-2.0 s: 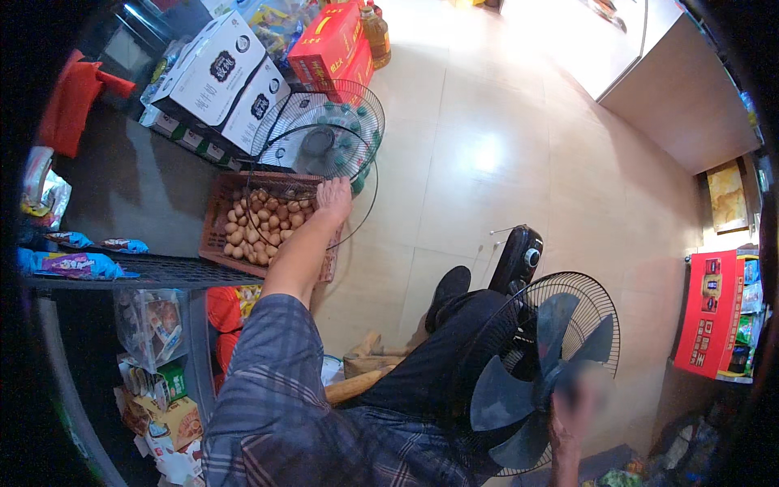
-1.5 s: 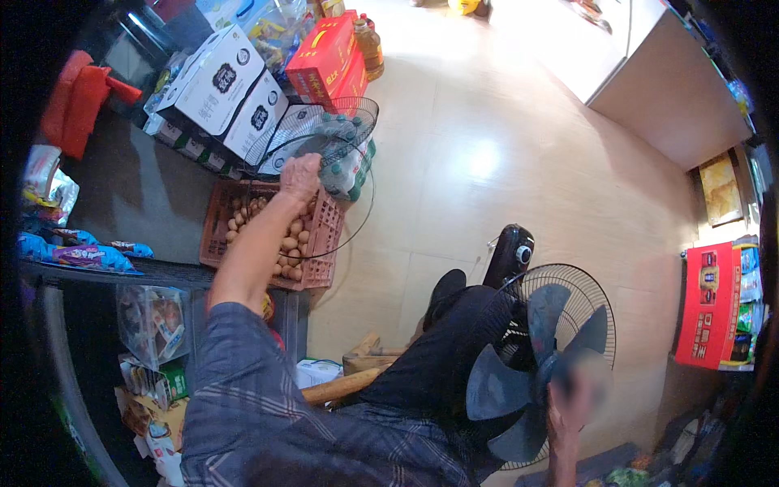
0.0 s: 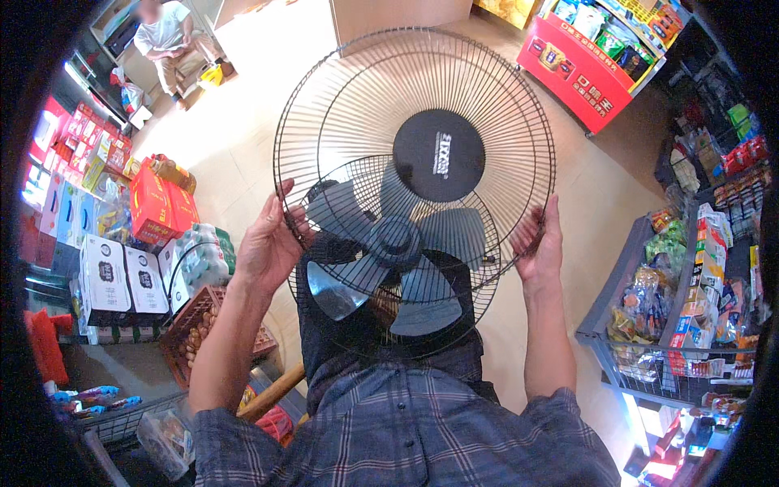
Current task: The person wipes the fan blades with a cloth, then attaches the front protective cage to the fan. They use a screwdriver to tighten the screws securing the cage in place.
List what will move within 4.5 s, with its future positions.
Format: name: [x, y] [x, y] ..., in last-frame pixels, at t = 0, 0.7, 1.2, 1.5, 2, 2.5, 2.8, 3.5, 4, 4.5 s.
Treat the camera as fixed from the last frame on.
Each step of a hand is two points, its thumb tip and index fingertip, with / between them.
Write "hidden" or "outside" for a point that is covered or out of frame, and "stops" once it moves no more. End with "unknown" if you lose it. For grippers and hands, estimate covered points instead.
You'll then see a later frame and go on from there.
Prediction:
round wire front fan cage: [428, 168] [399, 199] [377, 226] [388, 227] [403, 225] [454, 109] [484, 96] [429, 228] [403, 226] [404, 218]
left hand: [272, 199]/[290, 182] [286, 194]/[288, 208] [313, 169]/[314, 181] [335, 168]/[332, 178] [324, 157]/[322, 159] [251, 157]/[296, 168] [344, 211]/[390, 224] [302, 153]/[323, 176] [296, 147]/[300, 170] [281, 157]/[287, 178]
right hand: [556, 196]/[541, 218] [540, 258]/[517, 264] [492, 301]/[492, 298] [482, 317]/[485, 318] [518, 309]/[505, 298] [555, 259]/[562, 235] [522, 236]/[540, 216] [617, 238]/[578, 206] [533, 244]/[533, 249] [550, 225]/[533, 220]

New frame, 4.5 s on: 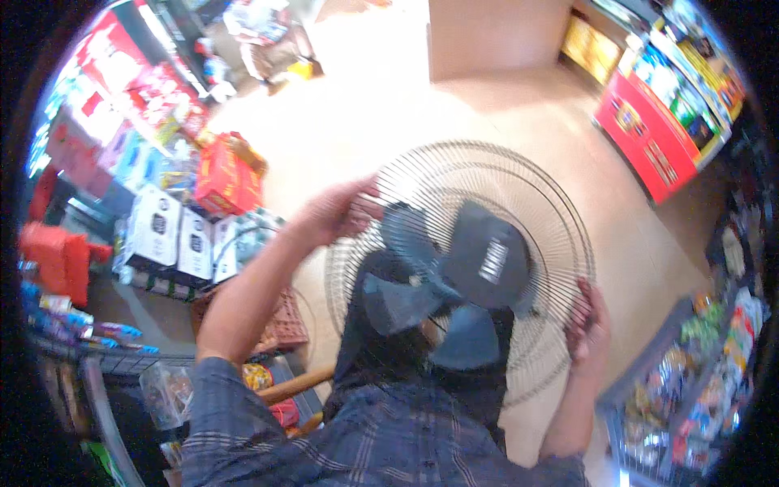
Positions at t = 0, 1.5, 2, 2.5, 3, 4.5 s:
round wire front fan cage: [477, 262] [479, 272] [468, 265] [460, 275] stops
left hand: [364, 173]/[366, 194] [345, 244]/[348, 264] [350, 288]/[354, 295] [355, 311]/[350, 319] [352, 304]/[348, 310] [358, 277]/[360, 270]
right hand: [599, 290]/[584, 282] [580, 287]/[574, 273] [562, 240]/[557, 235] [545, 237]/[541, 231] [529, 238]/[529, 233] [528, 241]/[535, 240]

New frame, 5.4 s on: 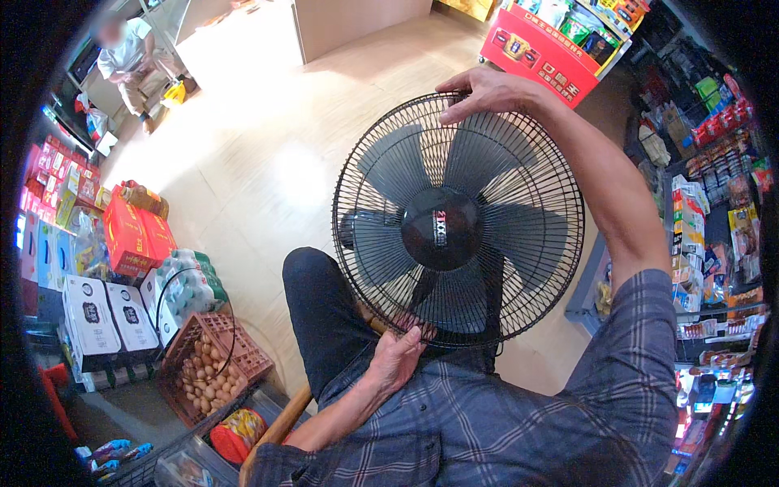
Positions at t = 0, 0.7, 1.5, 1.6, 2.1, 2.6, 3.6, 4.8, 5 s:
round wire front fan cage: [446, 225] [418, 267] [405, 265] [406, 261] [402, 262] [410, 269] [434, 224] [402, 255] [406, 255]
black electric fan with blades and rear cage: [446, 231] [409, 275] [399, 275] stops
left hand: [417, 328]/[425, 316] [326, 316]/[315, 296] [275, 269]/[284, 266] [271, 258]/[281, 256] [275, 232]/[288, 226] [279, 217]/[299, 212] [291, 292]/[311, 286] [330, 181]/[320, 207] [334, 182]/[323, 206]
right hand: [447, 121]/[444, 89] [486, 210]/[488, 195] [481, 226]/[477, 211] [485, 220]/[479, 206] [501, 193]/[483, 205] [453, 166]/[452, 156] [557, 262]/[539, 257] [508, 260]/[504, 263] [510, 261]/[507, 262]

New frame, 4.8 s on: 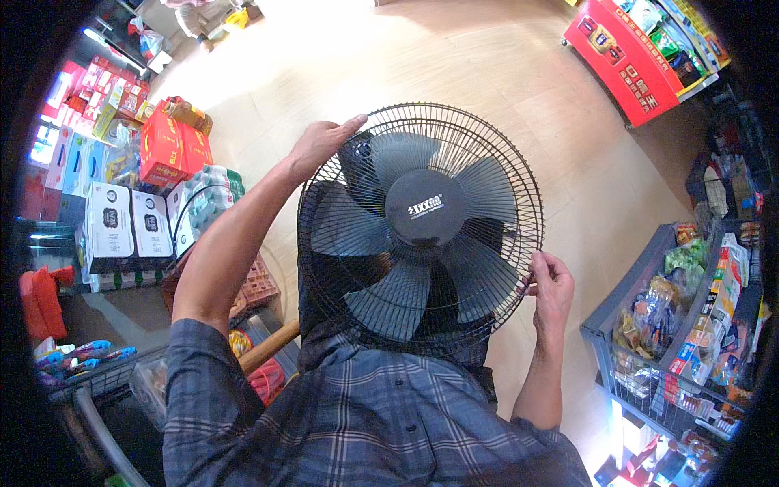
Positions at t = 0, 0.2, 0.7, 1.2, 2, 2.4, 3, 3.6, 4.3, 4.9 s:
round wire front fan cage: [425, 213] [429, 214] [435, 218] [428, 219] [429, 224] [439, 205] [507, 156] [507, 174] [439, 197] [424, 222]
black electric fan with blades and rear cage: [416, 231] [416, 231] [416, 231] [420, 230] [426, 233] [436, 217] [509, 174] [510, 185] [421, 215] [413, 235]
left hand: [364, 116]/[351, 143] [368, 119]/[355, 143] [371, 123]/[355, 145] [365, 126]/[354, 150] [361, 133]/[358, 155] [346, 120]/[354, 140] [359, 195]/[383, 196] [374, 227]/[394, 222] [350, 90]/[359, 106] [360, 131]/[363, 129]
right hand: [539, 253]/[534, 254] [540, 254]/[537, 254] [547, 255]/[542, 254] [533, 271]/[536, 263] [509, 291]/[517, 277] [536, 260]/[541, 245] [603, 96]/[590, 78] [594, 100]/[584, 82] [532, 272]/[538, 258] [506, 286]/[512, 275]

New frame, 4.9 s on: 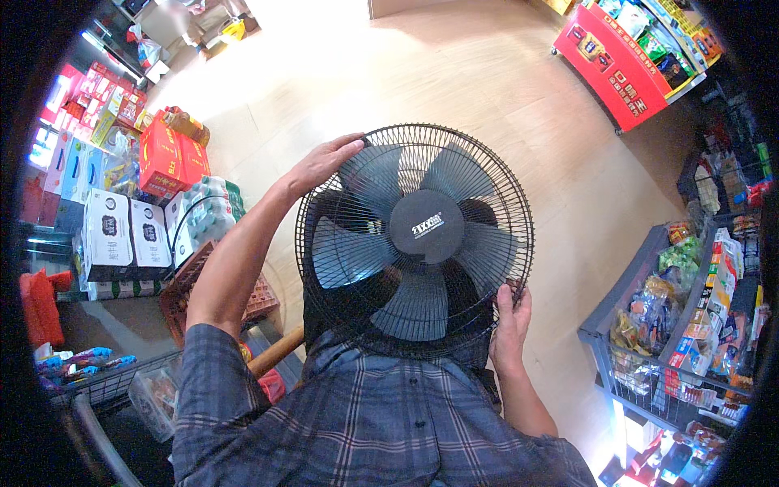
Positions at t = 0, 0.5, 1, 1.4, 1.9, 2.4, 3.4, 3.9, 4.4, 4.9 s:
round wire front fan cage: [425, 229] [423, 228] [424, 232] [422, 232] [416, 231] [409, 202] [426, 223] [419, 227] stops
left hand: [363, 142]/[364, 140] [381, 133]/[371, 135] [412, 108]/[386, 127] [423, 129]/[396, 134] [427, 104]/[393, 122] [309, 68]/[296, 98] [324, 294]/[322, 307] [333, 301]/[327, 324] [336, 307]/[317, 329] [337, 306]/[331, 330]
right hand: [506, 287]/[510, 278] [513, 294]/[536, 278] [539, 281]/[540, 256] [547, 264]/[545, 236] [544, 260]/[539, 229] [585, 183]/[554, 166] [505, 159]/[507, 150] [488, 159]/[494, 155] [482, 159]/[485, 155] [483, 158]/[485, 161]

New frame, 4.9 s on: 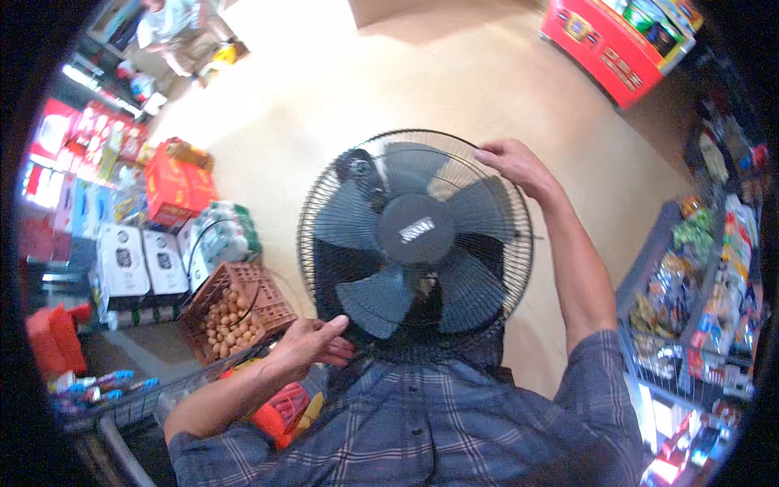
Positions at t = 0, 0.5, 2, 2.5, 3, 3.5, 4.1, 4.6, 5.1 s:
round wire front fan cage: [416, 234] [419, 232] [427, 231] [431, 227] [442, 233] [463, 224] [473, 227] [447, 231] [434, 234]
black electric fan with blades and rear cage: [414, 243] [407, 239] [414, 236] [417, 233] [419, 242] [439, 233] [448, 233] [433, 236] [421, 242]
thin black fan cage rim ring: [225, 270] [225, 270] [225, 270] [225, 270] [225, 270] [225, 270] [218, 260] [349, 112] [428, 240]
left hand: [344, 317]/[342, 340] [353, 319]/[357, 347] [319, 242]/[330, 254] [324, 245]/[328, 250] [333, 251]/[319, 249] [284, 267]/[269, 261] [265, 266]/[266, 267] [321, 264]/[331, 249] [322, 312]/[337, 297]
right hand: [477, 156]/[481, 159] [476, 157]/[479, 158] [477, 169]/[493, 157] [472, 165]/[485, 156] [475, 158]/[487, 149] [482, 154]/[491, 148] [489, 158]/[499, 149] [477, 159]/[492, 148] [495, 156]/[491, 147]

